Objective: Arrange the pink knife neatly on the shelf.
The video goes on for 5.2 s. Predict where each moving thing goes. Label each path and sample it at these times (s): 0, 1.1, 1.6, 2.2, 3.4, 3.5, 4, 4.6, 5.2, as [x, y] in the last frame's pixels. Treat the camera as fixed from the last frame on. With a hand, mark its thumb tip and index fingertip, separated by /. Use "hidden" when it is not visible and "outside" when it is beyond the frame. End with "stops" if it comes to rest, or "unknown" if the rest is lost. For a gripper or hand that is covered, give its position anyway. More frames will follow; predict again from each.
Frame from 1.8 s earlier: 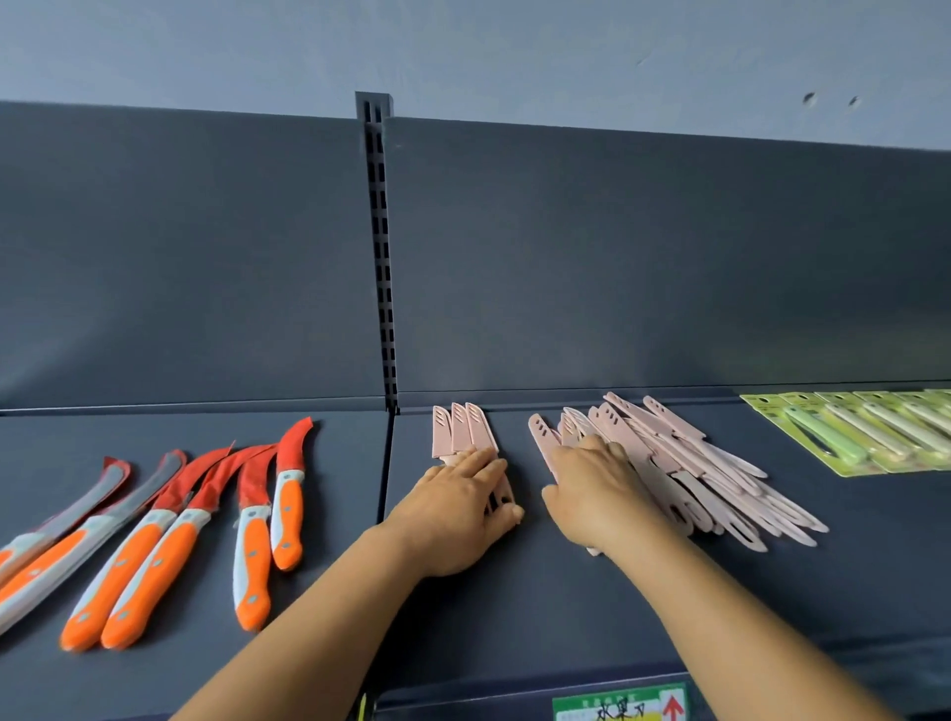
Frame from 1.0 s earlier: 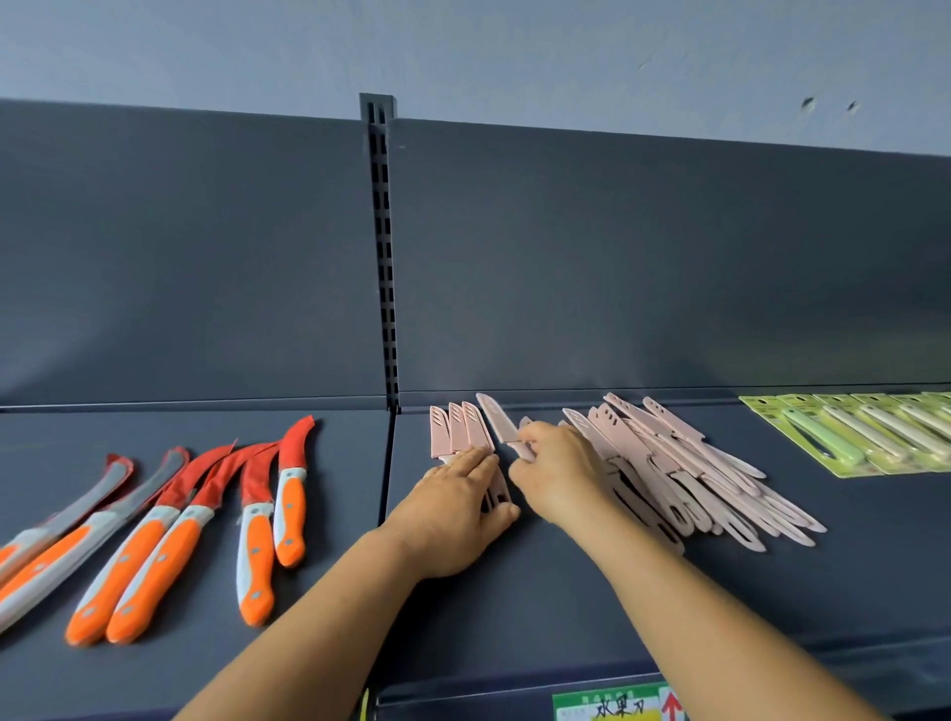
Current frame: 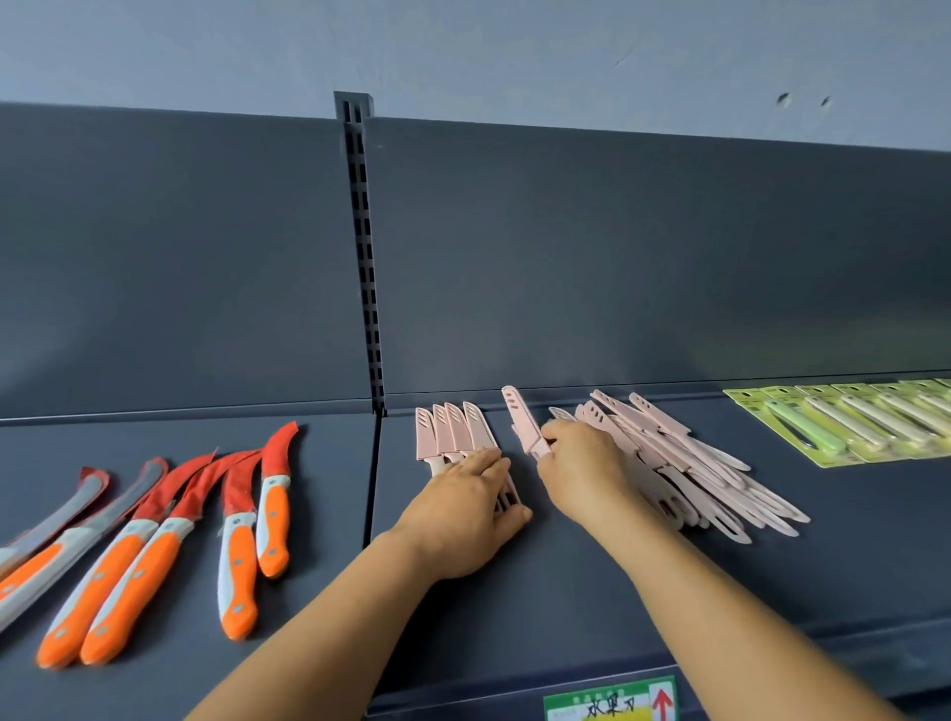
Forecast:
pink sheathed knife: [522, 416] [490, 424] stops
pink sheathed knife: hidden [530, 427] [507, 423] stops
pink sheathed knife: hidden hidden hidden [573, 444] [520, 422] stops
pink sheathed knife: hidden hidden hidden hidden [577, 432] [577, 433] [538, 422] stops
pink sheathed knife: hidden hidden hidden hidden hidden hidden hidden [570, 441] [545, 421]
left hand: [530, 502]/[511, 448] [542, 500]/[523, 452] [545, 500]/[529, 445] [565, 502]/[546, 453] [584, 497]/[563, 447] [585, 496]/[563, 447] [582, 498]/[560, 448] [599, 494]/[576, 449] [596, 497]/[572, 445]
right hand: [557, 453]/[548, 455] [563, 466]/[551, 469] [544, 447]/[549, 466] [616, 472]/[601, 461] [622, 473]/[613, 455] [638, 475]/[625, 467] [586, 445]/[561, 445] [620, 474]/[604, 466] [578, 448]/[572, 463]

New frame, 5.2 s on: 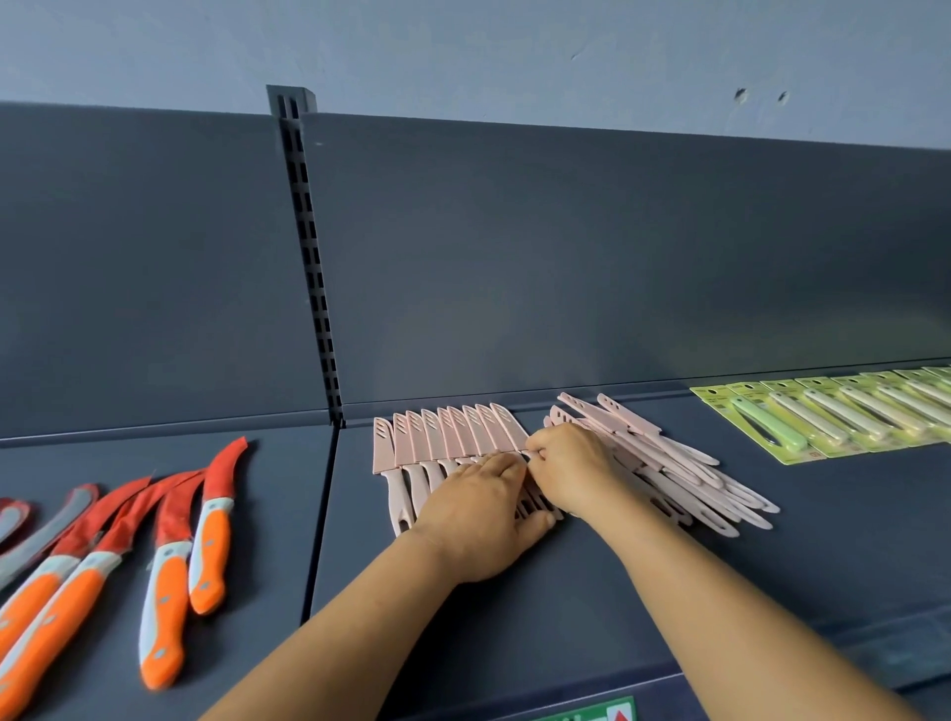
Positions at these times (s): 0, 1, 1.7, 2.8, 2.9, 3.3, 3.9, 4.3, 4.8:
pink sheathed knife: hidden hidden [576, 438] [540, 425] stops
pink sheathed knife: hidden hidden hidden [593, 442] [596, 437] [562, 425] [552, 423] stops
pink sheathed knife: hidden hidden hidden hidden hidden hidden [595, 437] [584, 416] [569, 420]
left hand: [557, 507]/[534, 452] [577, 505]/[552, 449] [600, 504]/[574, 450] [627, 502]/[603, 453] [624, 500]/[600, 458] [617, 500]/[593, 460] [627, 494]/[602, 453] stops
right hand: [541, 454]/[536, 470] [567, 453]/[551, 464] [638, 475]/[621, 462] [658, 474]/[628, 449] [660, 472]/[631, 452] [600, 440]/[603, 458] [628, 461]/[628, 470] [640, 443]/[629, 455] [613, 444]/[612, 451]

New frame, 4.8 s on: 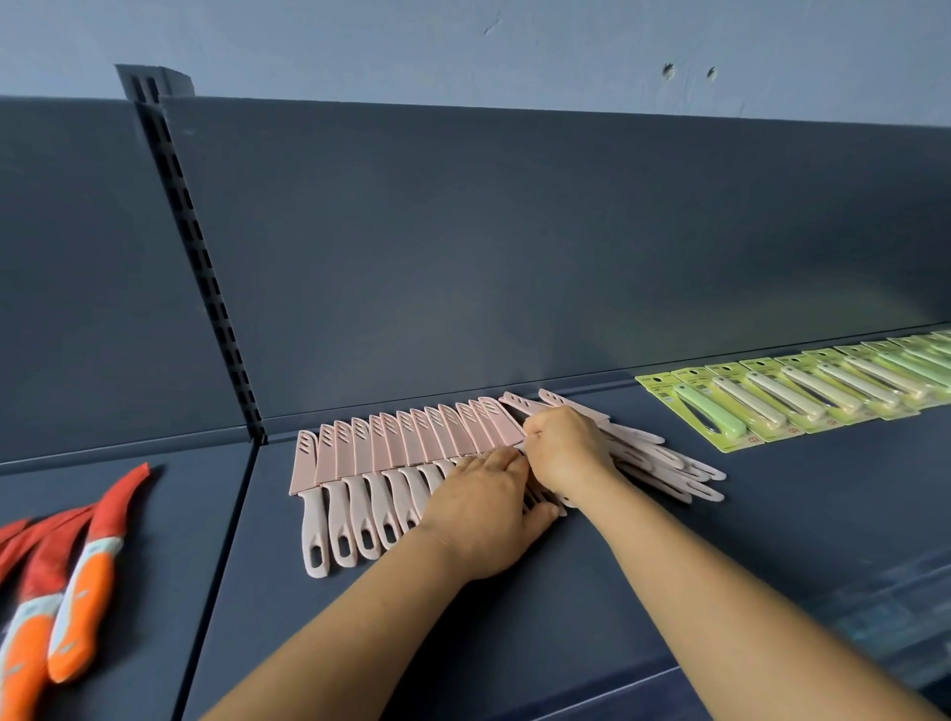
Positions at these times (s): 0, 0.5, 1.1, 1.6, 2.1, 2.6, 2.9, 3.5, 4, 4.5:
pink sheathed knife: hidden [575, 407] [572, 390] [523, 418] stops
pink sheathed knife: hidden hidden hidden hidden [589, 418] [557, 407] [535, 411] stops
left hand: [560, 500]/[536, 455] [588, 494]/[563, 451] [586, 494]/[563, 451] [577, 498]/[559, 456] [601, 489]/[582, 441] [597, 492]/[571, 449] [593, 496]/[564, 449] [610, 486]/[585, 441] stops
right hand: [550, 444]/[545, 452] [601, 443]/[581, 420] [636, 417]/[626, 417] [571, 446]/[542, 433] [642, 449]/[625, 435] [602, 419]/[586, 420] [563, 424]/[555, 423] [637, 443]/[622, 431] [639, 434]/[635, 438] [642, 430]/[631, 431]

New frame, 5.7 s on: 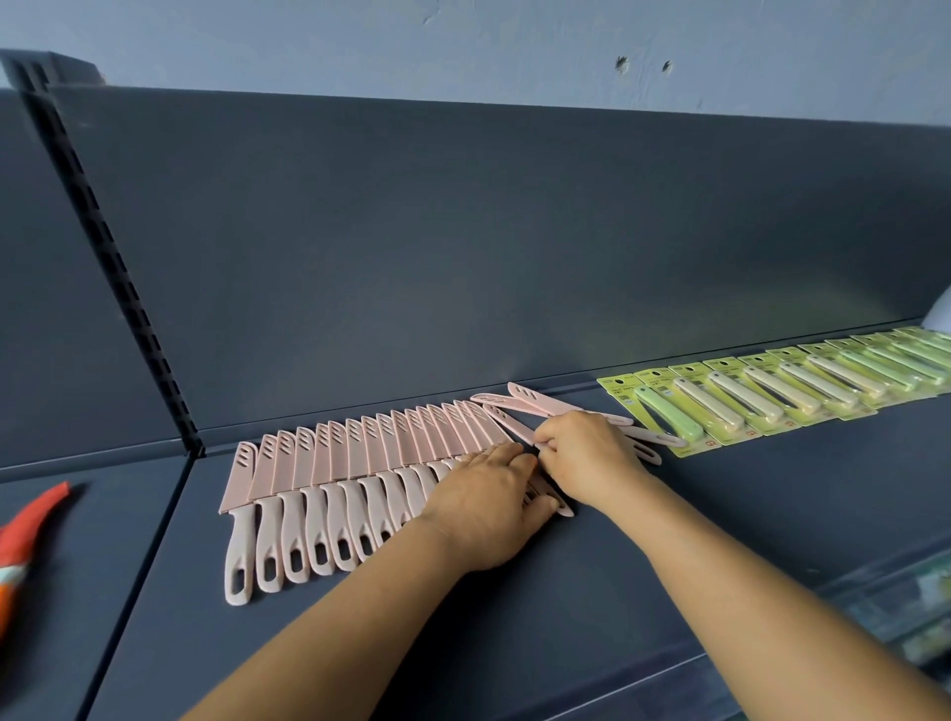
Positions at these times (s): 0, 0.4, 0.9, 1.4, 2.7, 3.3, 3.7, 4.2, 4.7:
pink sheathed knife: [542, 401] [542, 401] [546, 407] [567, 394] [515, 420] stops
pink sheathed knife: hidden hidden hidden hidden [566, 414] [566, 414] [576, 421] [550, 412] [542, 415]
left hand: [555, 494]/[539, 458] [554, 496]/[538, 457] [565, 493]/[556, 443] [564, 493]/[556, 448] [579, 490]/[573, 446] [578, 492]/[568, 444] [599, 490]/[591, 447] [591, 497]/[583, 442] [571, 487]/[544, 436]
right hand: [545, 442]/[535, 450] [558, 431]/[533, 420] [589, 428]/[574, 412] [619, 424]/[604, 414] [599, 425]/[598, 426] [571, 440]/[559, 439] [644, 456]/[611, 438] [584, 436]/[568, 436] [580, 438]/[561, 432]

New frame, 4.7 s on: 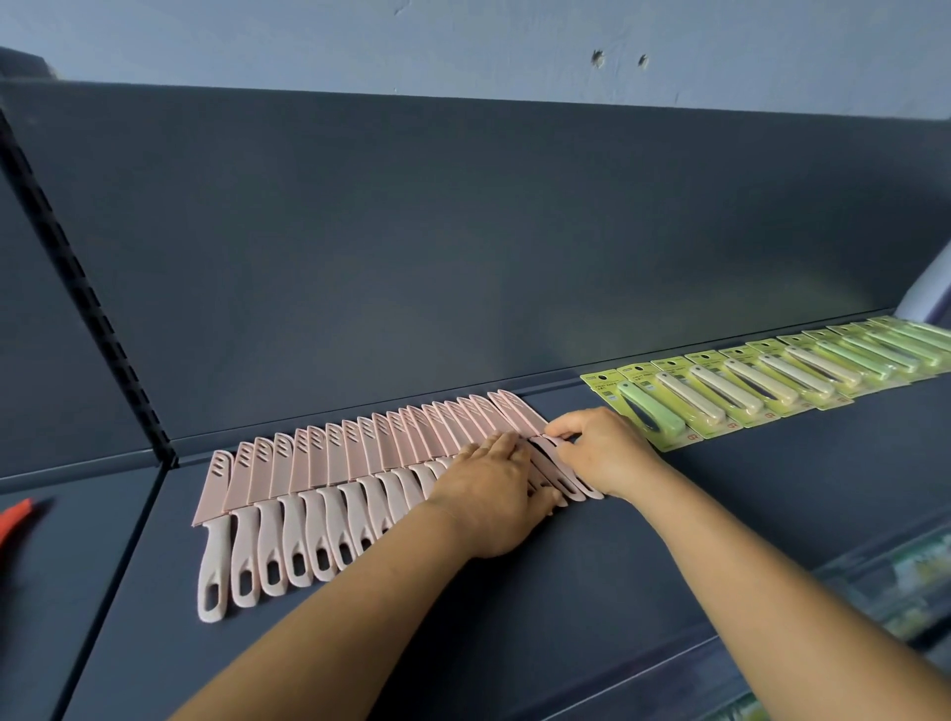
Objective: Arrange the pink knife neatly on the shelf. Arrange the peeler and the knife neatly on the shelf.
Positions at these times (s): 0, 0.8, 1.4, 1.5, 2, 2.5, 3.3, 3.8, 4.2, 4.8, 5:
left hand: [554, 486]/[526, 435] [494, 519]/[469, 469] outside outside outside outside outside outside outside outside outside
right hand: [563, 436]/[544, 431] [515, 454]/[514, 450] outside outside outside outside outside outside outside outside outside

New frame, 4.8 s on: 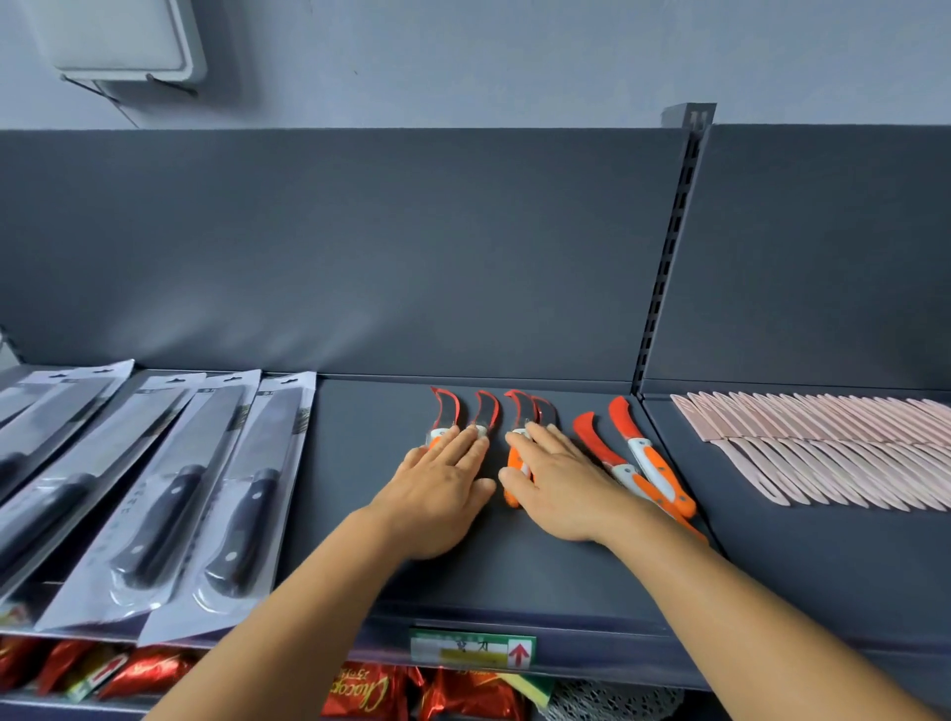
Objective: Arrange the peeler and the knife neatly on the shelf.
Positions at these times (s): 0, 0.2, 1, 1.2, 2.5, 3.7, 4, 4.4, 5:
orange-handled curved knife: [624, 473] [624, 473] [612, 458] [607, 451] [576, 433] hidden hidden hidden hidden
orange-handled curved knife: [639, 444] [639, 444] [649, 447] [632, 447] [618, 432] hidden hidden hidden hidden
packaged black-handled kitchen knife: [15, 400] [15, 400] [15, 400] [15, 400] [15, 400] [15, 400] [13, 447] [0, 442] [21, 437]
packaged black-handled kitchen knife: [33, 439] [33, 439] [33, 439] [33, 439] [33, 439] [33, 439] outside outside outside
left hand: [489, 474]/[485, 425] [497, 461]/[486, 420] [664, 525]/[612, 468] [687, 529]/[639, 462] [611, 477]/[590, 433] outside outside outside outside
right hand: [504, 463]/[508, 423] [503, 457]/[502, 420] [650, 462]/[639, 445] [635, 467]/[627, 438] [618, 457]/[602, 427] outside outside outside outside

